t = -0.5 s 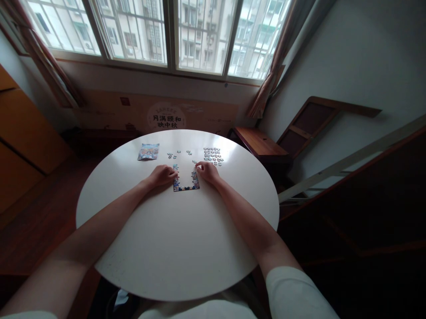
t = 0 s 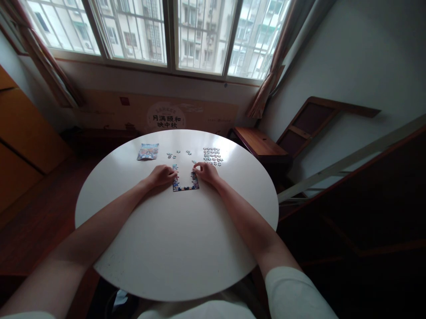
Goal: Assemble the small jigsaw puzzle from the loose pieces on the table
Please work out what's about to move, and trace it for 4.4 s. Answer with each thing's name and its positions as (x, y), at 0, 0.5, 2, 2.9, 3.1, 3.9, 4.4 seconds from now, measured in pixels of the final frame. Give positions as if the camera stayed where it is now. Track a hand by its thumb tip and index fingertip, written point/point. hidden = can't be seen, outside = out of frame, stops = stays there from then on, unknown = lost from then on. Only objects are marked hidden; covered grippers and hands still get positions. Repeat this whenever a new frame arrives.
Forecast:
left hand: (177, 173)/(170, 181) (177, 173)/(170, 181) (177, 173)/(171, 181) (175, 166)/(171, 154) (176, 165)/(173, 157) (180, 172)/(183, 163) (183, 174)/(187, 166)
right hand: (194, 170)/(194, 168) (198, 168)/(194, 168) (198, 169)/(194, 168) (198, 169)/(194, 167) (197, 169)/(194, 167) (198, 169)/(194, 167) (196, 166)/(189, 156)

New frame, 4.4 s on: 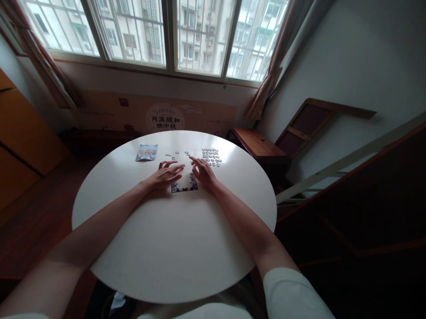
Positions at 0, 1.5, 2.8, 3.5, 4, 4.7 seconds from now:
left hand: (181, 175)/(186, 167) (185, 180)/(189, 174) stops
right hand: (195, 167)/(188, 157) (192, 170)/(189, 172) stops

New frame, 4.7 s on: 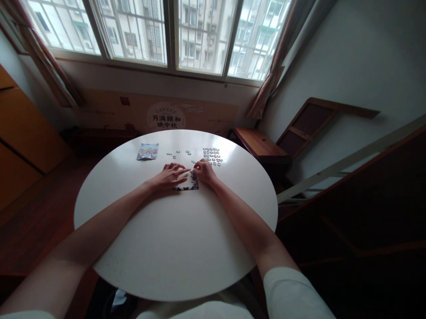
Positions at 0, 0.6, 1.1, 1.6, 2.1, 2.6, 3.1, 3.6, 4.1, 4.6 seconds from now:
left hand: (186, 179)/(191, 171) (186, 179)/(191, 172) (186, 179)/(190, 173) (186, 180)/(191, 173) (186, 179)/(191, 173) (184, 171)/(182, 162) (181, 172)/(180, 168) (181, 172)/(181, 168) (181, 172)/(180, 165) (177, 166)/(173, 160)

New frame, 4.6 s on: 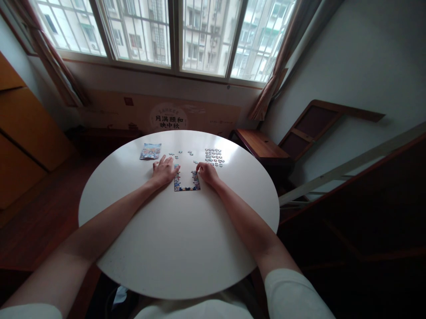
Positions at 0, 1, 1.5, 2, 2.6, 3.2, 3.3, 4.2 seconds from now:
small blue-gray jigsaw piece: (190, 152) (190, 152) (190, 152) (190, 152) (185, 154) (181, 156) (182, 158) (195, 163)
right hand: (201, 169)/(196, 171) (201, 169)/(196, 171) (201, 169)/(196, 171) (203, 160)/(196, 162) (183, 158)/(185, 150) (184, 161)/(179, 155) (185, 163)/(180, 158) (200, 165)/(194, 162)

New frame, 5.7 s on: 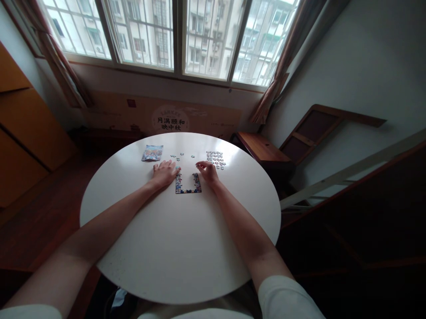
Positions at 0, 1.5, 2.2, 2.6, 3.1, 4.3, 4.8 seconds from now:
left hand: (180, 168)/(177, 165) (191, 185)/(196, 183) (192, 185)/(196, 183) (192, 185)/(196, 183) (182, 170)/(185, 165) (175, 166)/(175, 160) (175, 164)/(179, 160)

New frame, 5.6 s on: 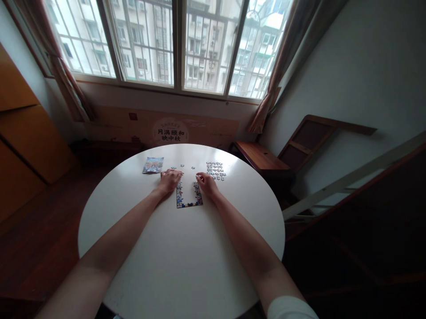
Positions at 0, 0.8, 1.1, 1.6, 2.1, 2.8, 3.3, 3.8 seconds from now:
small blue-green jigsaw piece: (182, 174) (190, 179) (190, 178) (191, 179) (192, 179) stops
left hand: (181, 174)/(184, 175) (190, 179)/(192, 178) (188, 178)/(188, 179) (190, 179)/(191, 180) stops

